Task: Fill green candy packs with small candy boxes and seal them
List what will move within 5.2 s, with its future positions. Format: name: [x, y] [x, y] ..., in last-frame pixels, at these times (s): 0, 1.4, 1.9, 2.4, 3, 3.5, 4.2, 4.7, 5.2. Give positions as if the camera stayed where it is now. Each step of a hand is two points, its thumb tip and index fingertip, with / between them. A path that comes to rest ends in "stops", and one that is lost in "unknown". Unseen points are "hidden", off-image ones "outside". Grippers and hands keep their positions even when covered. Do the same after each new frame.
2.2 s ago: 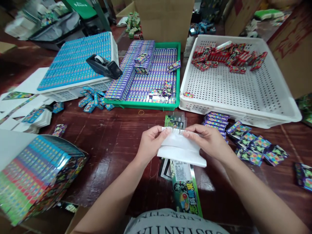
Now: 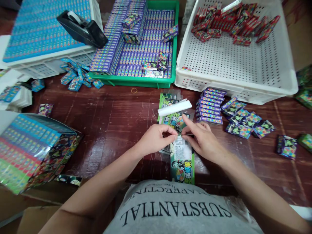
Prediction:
green candy pack: [182, 159] [185, 179] [184, 181] [189, 184] [177, 194] [106, 214] [44, 187] [16, 137] [59, 167]
filled candy display box: [35, 153] [35, 153] [35, 153] [35, 153] [35, 153] [35, 153] [37, 156] [67, 170] [108, 179]
left hand: [178, 137]/[178, 137] [176, 155]/[176, 148] [179, 152]/[180, 151] [189, 158]/[190, 152] [183, 164]/[184, 159] [121, 200]/[143, 172] outside [45, 144]/[53, 140] [93, 161]/[94, 153]
right hand: [185, 137]/[182, 116] [194, 159]/[208, 138] [196, 155]/[204, 132] [204, 154]/[212, 131] [192, 162]/[191, 152] [117, 183]/[97, 186] [68, 158]/[58, 164] [79, 146]/[69, 140] [85, 156]/[70, 160]

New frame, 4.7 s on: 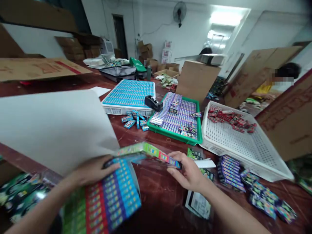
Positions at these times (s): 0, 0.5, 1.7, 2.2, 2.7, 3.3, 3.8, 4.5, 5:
green candy pack: [146, 155] [128, 187] [131, 186] [129, 189] hidden hidden hidden hidden hidden
filled candy display box: [102, 198] [148, 223] [148, 228] [145, 229] outside [135, 192] [122, 189] [114, 166] [117, 165]
left hand: [118, 163]/[116, 161] [149, 192]/[147, 184] [115, 214]/[121, 199] [98, 215]/[109, 201] outside/[134, 222] outside/[140, 210] [114, 223]/[127, 193] [116, 199]/[118, 173] [138, 119]/[142, 105]
right hand: [169, 171]/[169, 165] [154, 183]/[146, 183] [147, 179]/[143, 176] [145, 214]/[144, 181] [177, 223]/[157, 186] [164, 218]/[151, 205] [147, 209]/[136, 195] [139, 183]/[127, 179] [160, 99]/[161, 99]

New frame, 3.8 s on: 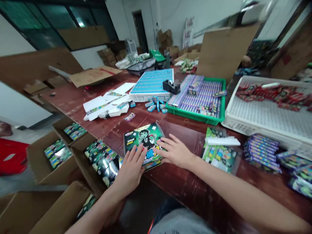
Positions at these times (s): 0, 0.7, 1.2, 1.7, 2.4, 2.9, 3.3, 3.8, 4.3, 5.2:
filled candy display box: [145, 147] [139, 133] [142, 133] [142, 133] [142, 133] [142, 133] [142, 133] [141, 132] [145, 133] [78, 214]
left hand: [140, 163]/[147, 147] [141, 151]/[141, 135] [154, 96]/[157, 83] [167, 87]/[174, 77] [170, 85]/[177, 77] [171, 84]/[178, 77] [143, 137]/[152, 121] [147, 149]/[147, 137] [134, 140]/[124, 137] [68, 225]/[72, 224]
right hand: [162, 160]/[153, 149] [157, 144]/[148, 140] [175, 77]/[176, 77] [172, 79]/[173, 80] [175, 83]/[176, 84] unknown

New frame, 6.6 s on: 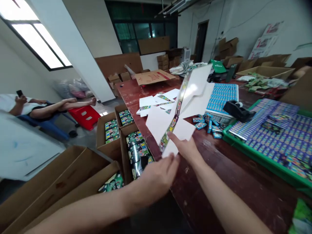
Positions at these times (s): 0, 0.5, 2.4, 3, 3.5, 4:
white foldable display box: [178, 114] [195, 152] [210, 221] [215, 227] outside outside
left hand: [169, 167]/[177, 152] [191, 152]/[190, 143] [181, 195]/[178, 185] [188, 194]/[177, 181] [188, 200]/[184, 193] [191, 205]/[182, 191]
right hand: [172, 133]/[176, 126] [234, 149]/[243, 142] outside/[215, 226] outside/[307, 199] [241, 220]/[232, 185] outside/[216, 218]

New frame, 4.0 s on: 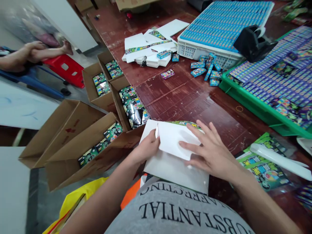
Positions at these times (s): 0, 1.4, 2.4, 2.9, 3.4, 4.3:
white foldable display box: [176, 153] [145, 77] [149, 63] stops
black tape dispenser: [254, 44] [254, 44] [254, 44] [254, 44] [254, 44] [262, 33]
white basket of blue candy boxes: [225, 29] [225, 29] [225, 29] [225, 29] [225, 29] [225, 13]
bunch of small blue candy boxes: [207, 68] [199, 68] [192, 80] [189, 85] [192, 92] [198, 91]
left hand: [167, 135]/[163, 129] [145, 106]/[152, 98] [198, 54]/[194, 58] [189, 50]/[185, 45] unknown
right hand: [190, 158]/[183, 141] [193, 61]/[200, 52] unknown

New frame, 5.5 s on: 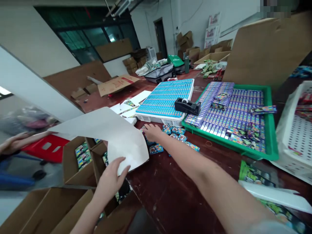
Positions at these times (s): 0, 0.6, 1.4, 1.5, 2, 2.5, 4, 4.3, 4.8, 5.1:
white foldable display box: [124, 143] [134, 142] [137, 150] [139, 148] [150, 142] stops
bunch of small blue candy boxes: [173, 138] [185, 161] [191, 150] stops
small purple candy box: [144, 124] [144, 124] [158, 129] [164, 130] [227, 190] [227, 190] [227, 190] [222, 194] [263, 225] outside
green candy pack: hidden hidden hidden hidden outside outside [205, 230] [189, 215] [212, 232] [212, 232]
small blue candy box: hidden hidden hidden hidden [205, 173] [205, 173] [205, 173] [205, 173] [223, 177] outside
left hand: [128, 165]/[125, 158] [141, 172]/[147, 165] [144, 181]/[151, 172] [146, 179]/[153, 170] [210, 214]/[209, 202] outside [206, 222]/[207, 219] [183, 210]/[174, 187] [233, 192]/[238, 178] outside
right hand: [145, 138]/[145, 131] [167, 143]/[165, 136] [161, 135]/[160, 123] [166, 136]/[165, 122] outside outside [213, 221]/[211, 220] [210, 203]/[220, 181] outside/[280, 212] outside

